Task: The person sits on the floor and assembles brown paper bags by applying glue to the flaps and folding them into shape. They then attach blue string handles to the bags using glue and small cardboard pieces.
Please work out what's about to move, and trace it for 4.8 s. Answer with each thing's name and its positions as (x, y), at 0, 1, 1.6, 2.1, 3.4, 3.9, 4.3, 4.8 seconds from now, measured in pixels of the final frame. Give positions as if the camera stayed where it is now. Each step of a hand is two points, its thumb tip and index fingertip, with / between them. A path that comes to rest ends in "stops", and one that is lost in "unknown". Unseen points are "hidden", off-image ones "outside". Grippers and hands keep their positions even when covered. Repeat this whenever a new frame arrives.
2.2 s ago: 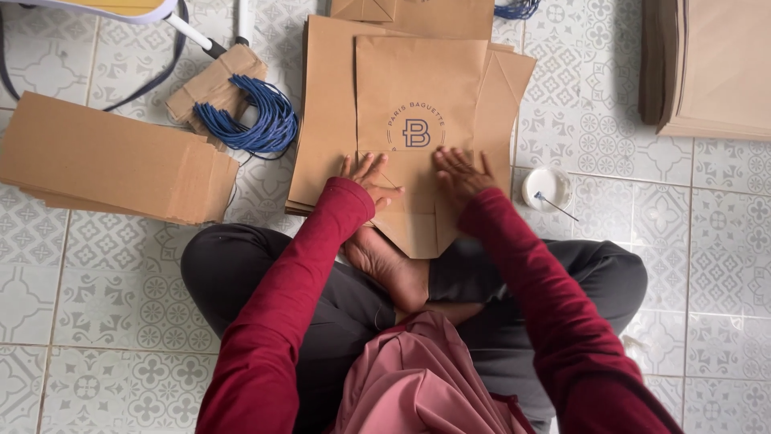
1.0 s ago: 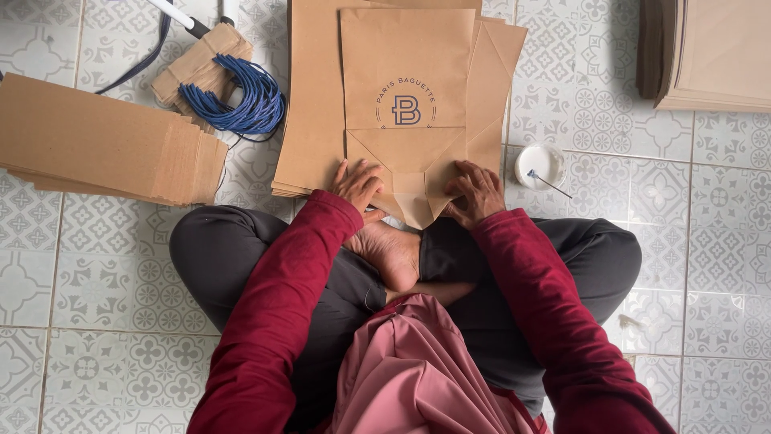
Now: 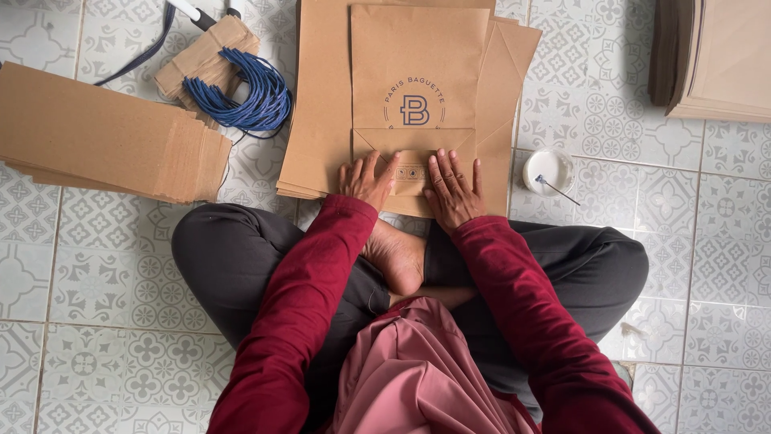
brown paper bag with blue logo: (417, 102) (415, 97) (426, 84) stops
left hand: (391, 181)/(400, 155) (392, 192)/(387, 160) (400, 182)/(391, 150) (396, 185)/(389, 152) (392, 188)/(382, 157) (389, 188)/(380, 160) (400, 172)/(395, 144) (379, 206)/(367, 179)
right hand: (427, 190)/(429, 159) (400, 185)/(401, 152) (422, 194)/(425, 159) (396, 170)/(390, 142) (398, 170)/(397, 137) (401, 171)/(404, 133) (405, 172)/(404, 132) (385, 178)/(400, 135)

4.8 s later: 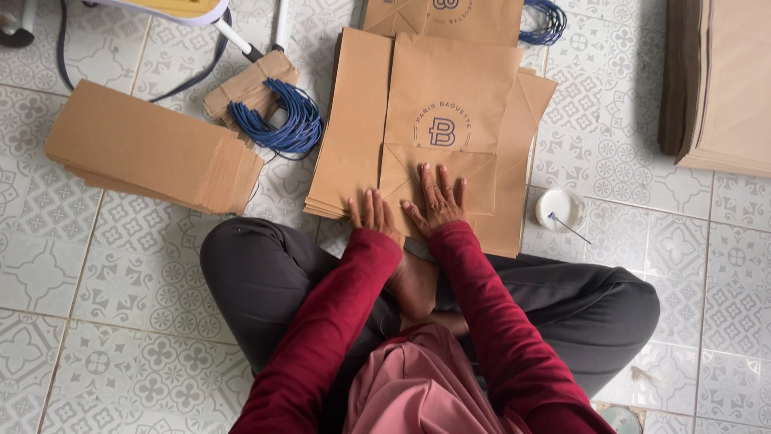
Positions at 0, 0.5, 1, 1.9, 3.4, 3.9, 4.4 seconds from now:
left hand: (396, 231)/(386, 204) (434, 215)/(421, 189) (450, 198)/(450, 169) (457, 203)/(451, 168) (416, 203)/(422, 177) (427, 201)/(427, 174) (433, 196)/(428, 168)
right hand: (404, 205)/(421, 166) (441, 204)/(453, 171) (455, 202)/(454, 175) (469, 233)/(473, 213) (452, 205)/(450, 176) (437, 194)/(448, 166) (450, 200)/(452, 177)

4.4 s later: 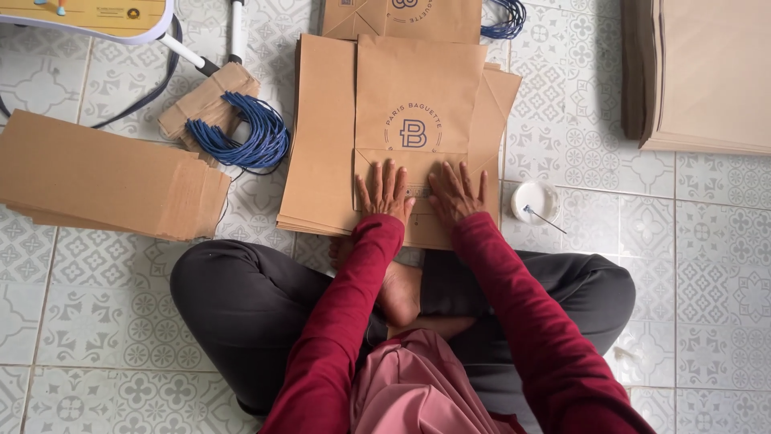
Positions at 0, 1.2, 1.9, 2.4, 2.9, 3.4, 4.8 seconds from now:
left hand: (412, 198)/(404, 170) (420, 205)/(413, 170) (421, 206)/(414, 173) (417, 201)/(414, 172) (388, 176)/(387, 149) (400, 198)/(397, 169) (398, 197)/(379, 169)

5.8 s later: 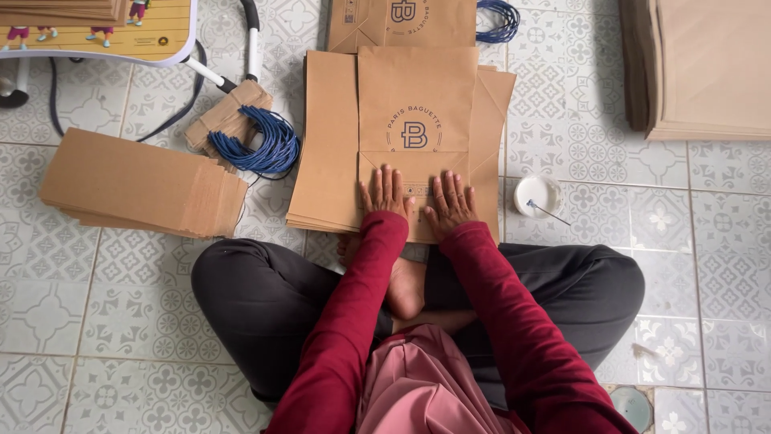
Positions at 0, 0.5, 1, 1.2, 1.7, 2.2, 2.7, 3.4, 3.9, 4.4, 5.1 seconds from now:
brown paper bag with blue logo: (414, 130) (423, 134) (424, 135) (426, 136) (408, 178) (396, 175) (403, 188) (423, 182) (383, 176) stops
left hand: (411, 198)/(398, 172) (401, 198)/(384, 170) (373, 199)/(344, 179) (368, 196)/(354, 180) (391, 227)/(360, 215) (312, 175)/(329, 181) (363, 195)/(341, 176) (387, 212)/(373, 184) (277, 179)/(257, 179) (250, 152)/(237, 162) (267, 144)/(225, 141)
right hand: (423, 209)/(435, 178) (417, 245)/(422, 214) (458, 229)/(462, 212) (450, 226)/(458, 201) (471, 215)/(471, 210) (474, 203)/(480, 193) (421, 269)/(411, 281) (475, 242)/(476, 226) (356, 201)/(349, 188) (261, 125)/(259, 111) (256, 113)/(258, 109)

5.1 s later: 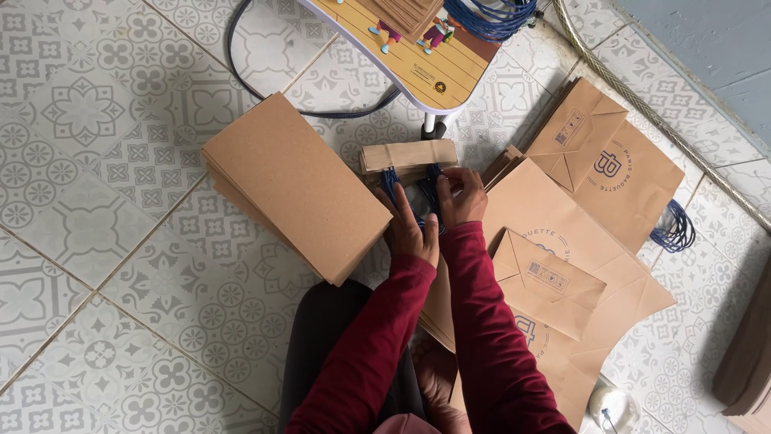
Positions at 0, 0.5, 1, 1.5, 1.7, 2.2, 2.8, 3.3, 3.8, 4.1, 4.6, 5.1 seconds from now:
blue string handle with cardboard strip: (410, 154) (412, 157) (439, 150) (509, 243) (540, 292) (578, 332) (595, 372) (602, 387) outside (570, 390) (607, 392) (619, 392)
blue string handle with cardboard strip: hidden hidden (420, 153) (514, 252) (544, 299) (594, 351) (667, 354) stops
thin glue brush: (610, 422) (610, 422) (610, 422) (610, 422) (610, 422) (610, 422) (610, 422) (604, 399) (641, 410) (645, 413) (630, 409) (627, 409)
left hand: (433, 217)/(397, 187) (434, 212)/(397, 184) (427, 194)/(411, 167) (477, 271)/(471, 261) (508, 312)/(504, 303) (543, 353)/(538, 340) (578, 367)/(574, 376) (585, 394)/(583, 393) (567, 429)/outside (558, 386)/(553, 391) (594, 389)/(588, 392) (603, 392)/(604, 396)
right hand: (440, 177)/(443, 175) (436, 178)/(444, 176) (463, 174)/(459, 174) (525, 272)/(524, 262) (560, 328)/(556, 315) (597, 366)/(593, 363) (595, 417)/(595, 408) (608, 417)/(611, 410) (650, 429)/(651, 426) (653, 431)/(654, 427) (635, 425)/(638, 419) (633, 422)/(632, 417)

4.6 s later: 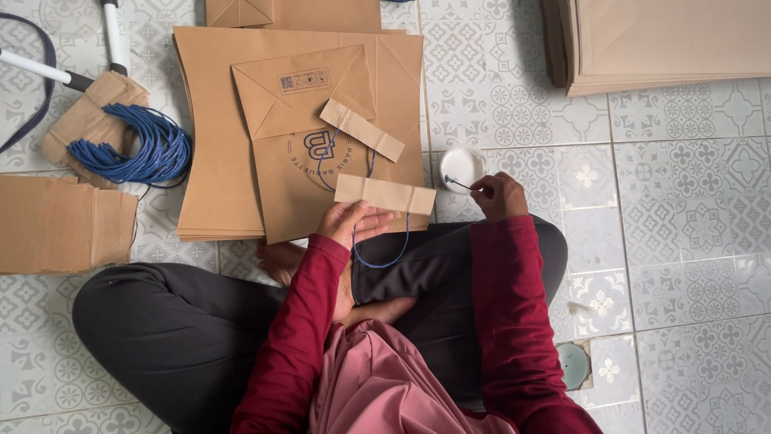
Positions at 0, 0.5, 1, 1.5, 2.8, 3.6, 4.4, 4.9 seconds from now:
blue string handle with cardboard strip: (385, 194) (402, 185) (390, 179) stops
thin glue brush: (464, 186) (464, 187) (464, 186) (463, 191) (430, 181) (449, 174) (417, 186) (440, 179)
left hand: (369, 201)/(377, 206) (388, 196)/(395, 198) (380, 195)/(381, 195) (378, 192)/(383, 192) (377, 189)/(387, 180) stops
right hand: (475, 194)/(474, 188) (472, 193)/(471, 190) (474, 190)/(472, 191) (471, 199)/(472, 196) (445, 198)/(443, 191) (459, 192)/(457, 184) (430, 204)/(426, 197) (448, 198)/(445, 192)

